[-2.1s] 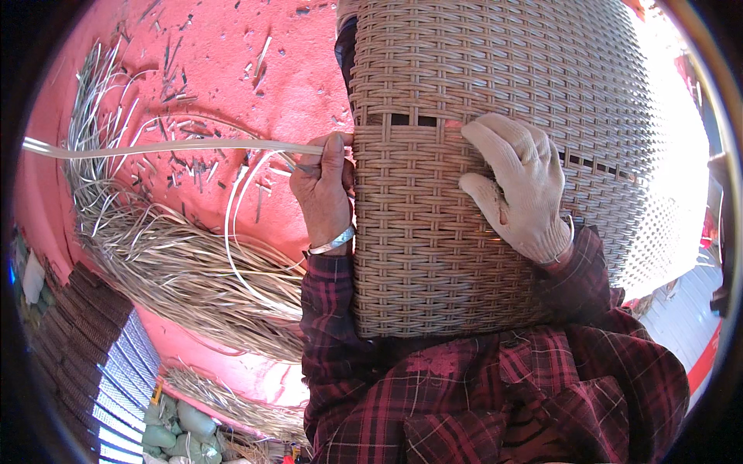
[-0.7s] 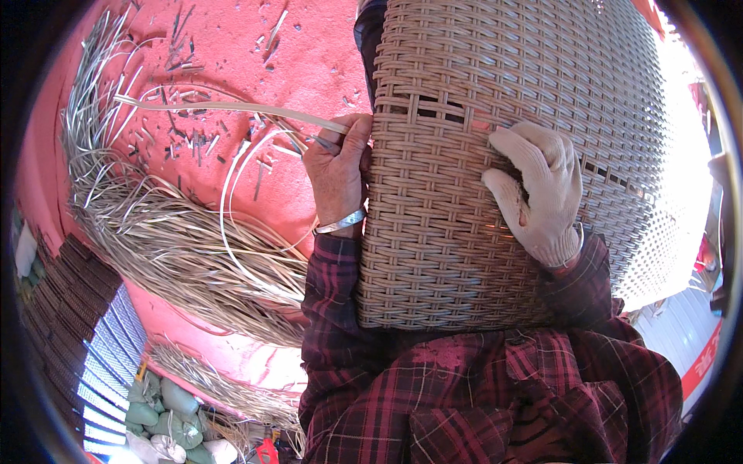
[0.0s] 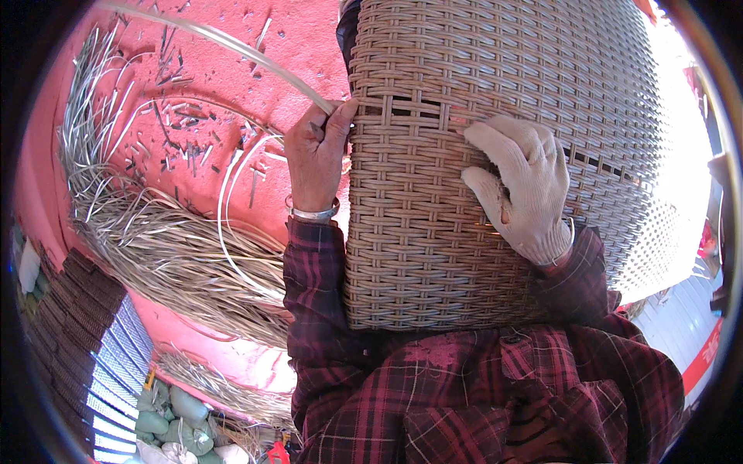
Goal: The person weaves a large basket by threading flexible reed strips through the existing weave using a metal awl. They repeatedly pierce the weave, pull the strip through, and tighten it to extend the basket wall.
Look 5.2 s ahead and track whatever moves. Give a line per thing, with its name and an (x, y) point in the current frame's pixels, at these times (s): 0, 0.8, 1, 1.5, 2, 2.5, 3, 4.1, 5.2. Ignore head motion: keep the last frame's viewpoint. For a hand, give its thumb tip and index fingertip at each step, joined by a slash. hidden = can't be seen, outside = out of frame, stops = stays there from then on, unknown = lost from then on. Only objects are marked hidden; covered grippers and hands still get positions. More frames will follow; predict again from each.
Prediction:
large brown woven wicker panel: (505, 145) (507, 145) (503, 140) (520, 149) (505, 143) (515, 118) (521, 101) (531, 97) (529, 100)
long flexible reed strip: (255, 56) (265, 74) (279, 95) (246, 95) (251, 105) (303, 138) (323, 99) (344, 81) (384, 64)
pointed flat metal awl: (316, 131) (319, 130) (320, 136) (307, 138) (349, 147) (362, 178) (350, 148) (343, 117) (382, 112)
left hand: (347, 101)/(353, 115) (344, 100)/(361, 106) (342, 107)/(364, 107) (331, 110)/(351, 104) (369, 119)/(385, 102) (374, 144)/(395, 129) (367, 125)/(390, 106) (367, 111)/(398, 94) (396, 123)/(402, 99)
right hand: (472, 170)/(477, 136) (477, 171)/(477, 129) (480, 170)/(477, 124) (480, 167)/(477, 130) (529, 172)/(526, 137) (539, 196)/(548, 146) (556, 203)/(568, 151) (560, 204)/(569, 144) (562, 206)/(571, 145)

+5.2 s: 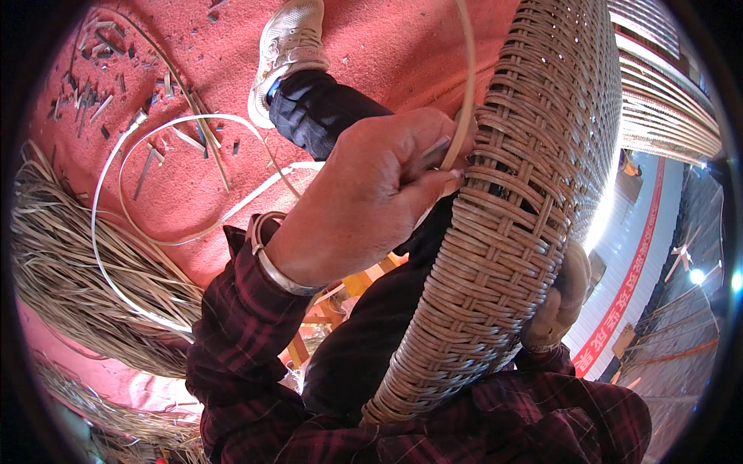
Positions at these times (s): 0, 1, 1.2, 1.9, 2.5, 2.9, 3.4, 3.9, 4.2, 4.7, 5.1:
large brown woven wicker panel: (537, 191) (505, 191) (498, 182) (512, 182) (511, 176) (510, 179) (493, 194) stops
long flexible reed strip: (467, 104) (454, 94) (454, 84) (427, 82) (420, 89) (456, 93) (594, 50) (514, 148) (513, 147) (562, 177) (625, 245)
pointed flat metal awl: (427, 157) (428, 141) (415, 124) (404, 107) (391, 109) (412, 109) (586, 76) hidden hidden hidden (594, 204)
left hand: (446, 182)/(461, 154) (441, 160)/(444, 146) (433, 149)/(429, 140) (436, 144)/(427, 135) (443, 152)/(425, 137) (485, 158)/(472, 136) (610, 87)/(620, 74) (387, 109)/(398, 105) (452, 160)/(452, 143) (534, 144)/(529, 121) (600, 243)/(580, 214)
right hand: (550, 296)/(567, 249) (536, 292)/(557, 249) (489, 356)/(519, 304) (500, 228)/(526, 186) (484, 245)/(505, 180) (483, 264)/(507, 183) (476, 162)/(492, 138) (559, 141)/(538, 129) (581, 147)/(560, 132) (619, 186)/(594, 179) (682, 261)/(662, 261)

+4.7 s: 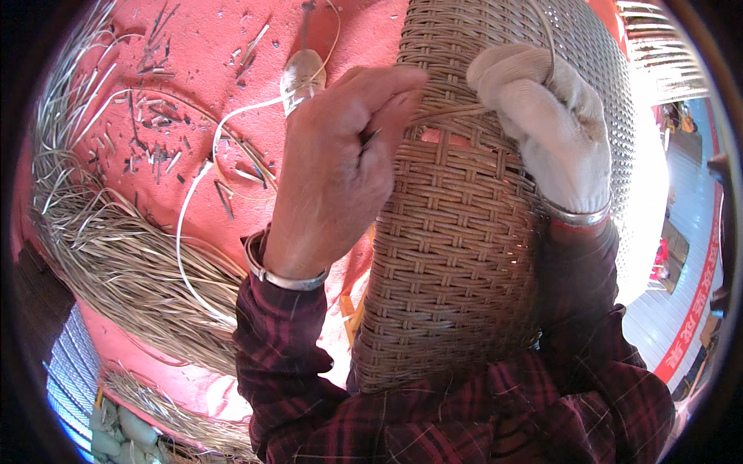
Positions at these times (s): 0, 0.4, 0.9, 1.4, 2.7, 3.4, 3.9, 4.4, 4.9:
long flexible reed strip: (453, 113) (604, 161) (442, 84) (406, 199) (345, 229) (394, 200) (427, 241) (372, 181) (335, 145)
left hand: (409, 100)/(415, 86) (557, 164)/(533, 145) (255, 33)/(215, 134) (154, 162)/(157, 152) (322, 261)/(331, 185) (287, 266)/(299, 245) (364, 259)/(376, 238) (349, 227)/(364, 215) (315, 180)/(324, 169)
right hand: (513, 90)/(496, 99) (703, 163)/(677, 172) (678, 176)/(674, 180) (663, 127)/(646, 105) (282, 316)/(277, 317) (399, 314)/(347, 199) (500, 238)/(462, 224) (499, 220)/(483, 195) (491, 157)/(485, 145)

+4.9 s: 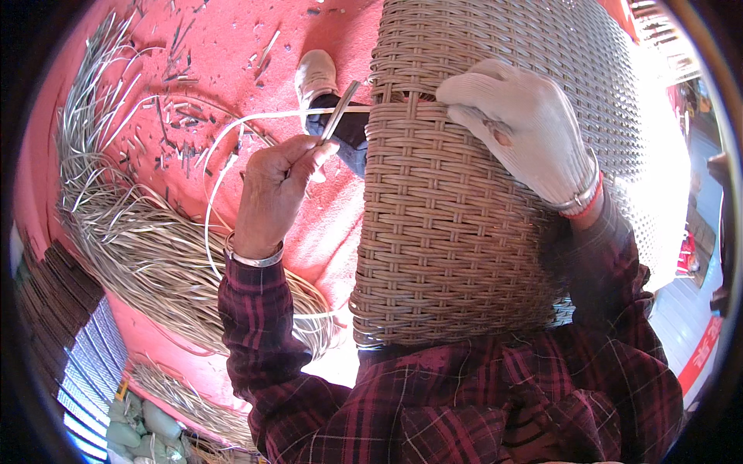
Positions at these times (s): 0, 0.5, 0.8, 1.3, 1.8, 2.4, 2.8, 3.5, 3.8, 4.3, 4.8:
large brown woven wicker panel: (505, 145) (505, 145) (505, 145) (498, 146) (502, 145) (506, 139) (506, 139) (550, 142) (555, 139) (580, 144) (498, 117)
long flexible reed strip: (334, 119) (348, 84) (377, 85) (392, 74) (343, 104) (355, 118) (351, 118) (311, 114) (314, 117) (332, 123) (253, 118)
left hand: (319, 149)/(327, 141) (355, 113)/(357, 113) (373, 106)/(375, 89) (363, 99)/(377, 82) (330, 128)/(344, 114) (337, 136)/(351, 127) (347, 142)/(356, 141) (386, 144)/(383, 141) (405, 157)/(403, 151) (373, 168)/(365, 169) (292, 168)/(295, 183)
right hand: (462, 108)/(457, 99) (454, 96)/(450, 91) (454, 103)/(443, 95) (451, 117)/(441, 98) (450, 120)/(440, 100) (453, 117)/(439, 98) (459, 142)/(447, 104) (618, 274)/(613, 262) (619, 271)/(615, 256) (653, 256)/(649, 245) (669, 157)/(660, 144)

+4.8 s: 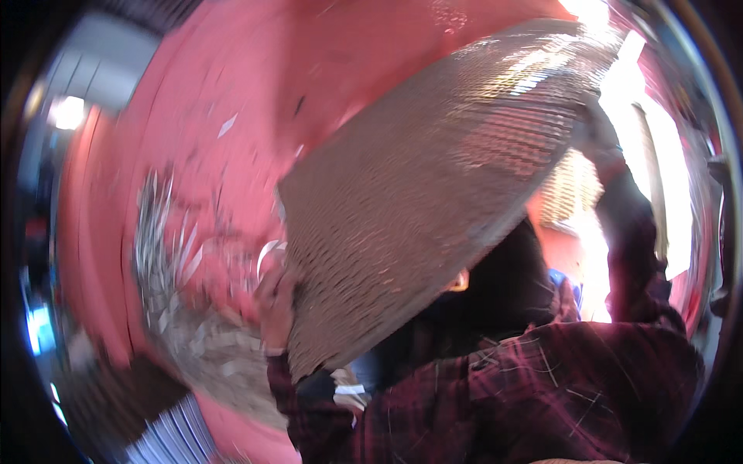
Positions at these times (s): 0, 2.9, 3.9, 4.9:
large brown woven wicker panel: (424, 186) hidden (253, 132) (381, 125)
long flexible reed strip: (265, 253) (309, 166) (273, 199) (323, 222)
pointed flat metal awl: hidden (306, 188) hidden (270, 289)
left hand: (289, 272)/(295, 279) (322, 172)/(313, 180) (276, 215)/(273, 217) (312, 236)/(309, 237)

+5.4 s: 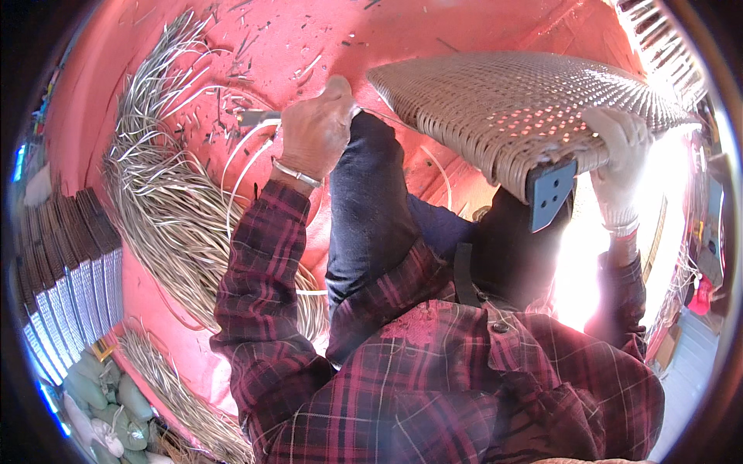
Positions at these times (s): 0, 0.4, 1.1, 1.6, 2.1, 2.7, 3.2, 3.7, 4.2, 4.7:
large brown woven wicker panel: (528, 116) (510, 131) (504, 145) stops
long flexible reed strip: (250, 137) (249, 134) (255, 115) (398, 80) (453, 78) (445, 91) (478, 96) (440, 135) (433, 139) (431, 137)
pointed flat metal awl: (258, 118) (284, 112) (313, 75) hidden hidden (419, 181) (422, 177) (425, 185) hidden hidden
left hand: (352, 106)/(352, 108) (361, 130)/(361, 131) (385, 102)/(389, 95) (360, 57)/(368, 48) (356, 103)/(365, 100) (424, 177)/(428, 178) (423, 172)/(428, 172) (427, 179)/(433, 180) (419, 166)/(426, 166) (414, 166)/(417, 162)
right hand: (580, 134)/(588, 112) (539, 202)/(539, 182) (489, 150)/(478, 115) (404, 107)/(415, 132) (440, 87)/(443, 122) (420, 103)/(421, 121) (436, 125)/(429, 133) (435, 103)/(436, 110) (434, 107)/(439, 118) (429, 107)/(435, 118)

